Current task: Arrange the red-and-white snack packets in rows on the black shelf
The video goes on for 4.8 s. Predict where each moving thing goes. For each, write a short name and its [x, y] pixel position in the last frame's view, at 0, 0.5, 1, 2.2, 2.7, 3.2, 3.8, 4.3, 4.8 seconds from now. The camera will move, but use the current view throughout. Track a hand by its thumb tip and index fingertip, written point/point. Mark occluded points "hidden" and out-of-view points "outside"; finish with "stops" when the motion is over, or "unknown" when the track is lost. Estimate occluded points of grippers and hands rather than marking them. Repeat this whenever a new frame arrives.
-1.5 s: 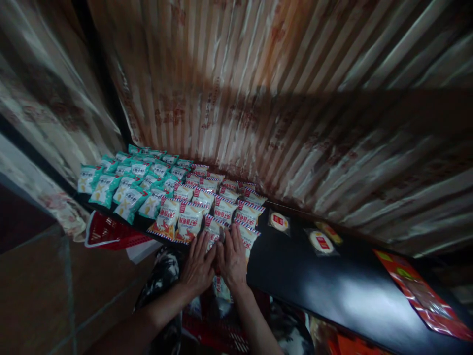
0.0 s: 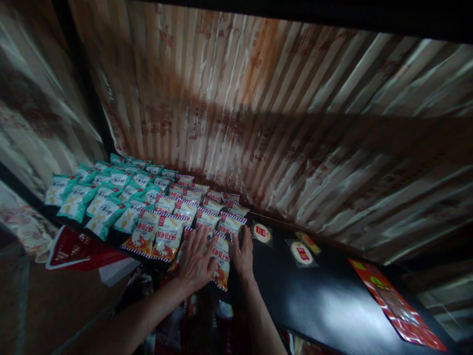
red-and-white snack packet: [187, 248] [185, 249] [190, 264] stops
left hand: [215, 258]/[218, 236] [215, 253]/[215, 234] [219, 229]/[217, 216] [231, 197]/[233, 199] [227, 192]/[225, 196] [224, 193]/[221, 197] [225, 194]/[222, 198] [218, 196]/[220, 197] [219, 196]/[220, 196]
right hand: [236, 236]/[245, 226] [231, 232]/[236, 224] [248, 222]/[251, 217] [248, 214]/[251, 211] [243, 215]/[238, 213] [241, 217]/[235, 219] stops

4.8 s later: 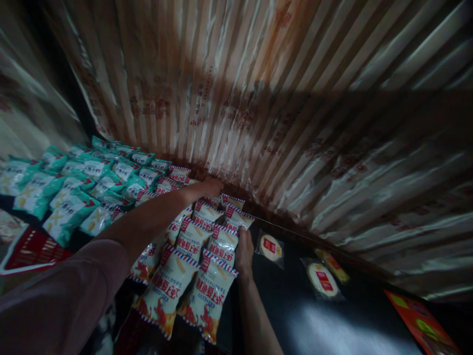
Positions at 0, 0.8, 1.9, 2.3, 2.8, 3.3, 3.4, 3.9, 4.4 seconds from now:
red-and-white snack packet: [166, 290] [166, 290] [178, 273] [177, 272] [177, 271] [179, 265] [180, 265] [179, 267] [174, 268]
red-and-white snack packet: [208, 295] [208, 295] [210, 280] [209, 282] [209, 277] [209, 277] [208, 279] [203, 281] [201, 296]
left hand: [218, 195]/[221, 194] [173, 284]/[186, 268] [159, 306]/[172, 285] [158, 301]/[173, 281] [172, 304]/[181, 279] [173, 297]/[184, 276] stops
right hand: [243, 227]/[237, 226] [231, 309]/[246, 282] [215, 289]/[234, 268] [209, 294]/[228, 271] [210, 291]/[228, 272] [208, 294]/[231, 273] [207, 294]/[232, 271] [207, 278]/[224, 256] [196, 234]/[198, 221]

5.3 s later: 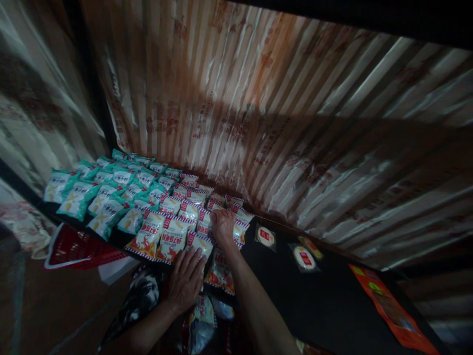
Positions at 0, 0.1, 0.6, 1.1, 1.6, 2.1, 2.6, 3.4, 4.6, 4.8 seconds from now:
red-and-white snack packet: [220, 270] [220, 270] [223, 262] [223, 259] stops
left hand: [200, 273]/[207, 258] [200, 273]/[207, 258] [201, 273]/[207, 257] [201, 273]/[206, 257] [202, 271]/[207, 254] [203, 271]/[209, 255] [203, 271]/[207, 253] [191, 283]/[195, 263] [184, 273]/[188, 254] [200, 288]/[208, 271]
right hand: [215, 213]/[212, 216] [214, 213]/[211, 216] [233, 259]/[243, 247] [225, 273]/[237, 258] [231, 269]/[242, 255] [225, 250]/[232, 237] [222, 276]/[235, 258] stops

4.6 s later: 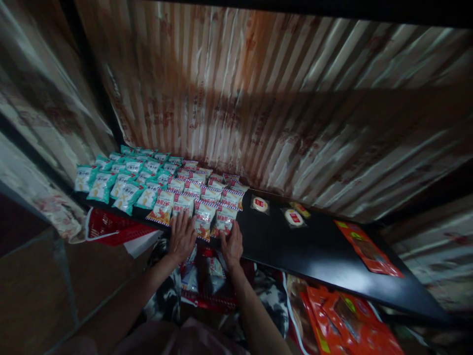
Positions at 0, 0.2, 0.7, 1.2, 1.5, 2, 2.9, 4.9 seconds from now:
left hand: [194, 231]/[196, 217] [207, 240]/[213, 228] [206, 241]/[213, 228] [207, 237]/[207, 220] [214, 229]/[206, 211] [213, 224]/[206, 208] [213, 227]/[209, 211] [197, 277]/[199, 280]

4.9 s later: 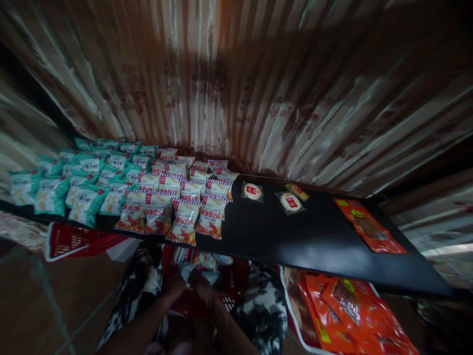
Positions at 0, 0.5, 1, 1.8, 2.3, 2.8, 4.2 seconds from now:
red-and-white snack packet: [190, 274] [192, 281] [192, 281] [195, 290] [191, 292] [200, 279] [203, 276]
left hand: [187, 279]/[190, 280] [192, 277]/[192, 277] [190, 284]/[193, 271] [192, 270]/[191, 281] [188, 266]/[186, 275] [191, 269]/[194, 264] [193, 264]/[197, 267]

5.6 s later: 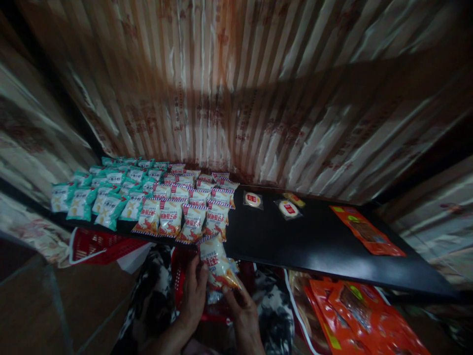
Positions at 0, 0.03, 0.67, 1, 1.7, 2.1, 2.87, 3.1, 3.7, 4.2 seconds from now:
red-and-white snack packet: [217, 263] [217, 263] [211, 267] [206, 269] [205, 266] [209, 265] [231, 267] [233, 264] [228, 263] [233, 263]
left hand: [204, 266]/[201, 258] [204, 265]/[200, 257] [205, 264]/[207, 258] [204, 261]/[203, 254] [202, 254]/[203, 250] [212, 261]/[206, 250] [224, 270]/[220, 256] [224, 268]/[217, 256] [224, 270]/[221, 262] [226, 270]/[224, 261]
right hand: [225, 286]/[225, 273] [225, 287]/[225, 273] [227, 295]/[220, 276] [220, 299]/[211, 281] [216, 295]/[211, 280] [215, 288]/[217, 271] [230, 279]/[238, 266] [235, 276]/[239, 265] [231, 278]/[230, 266] [233, 278]/[234, 265]

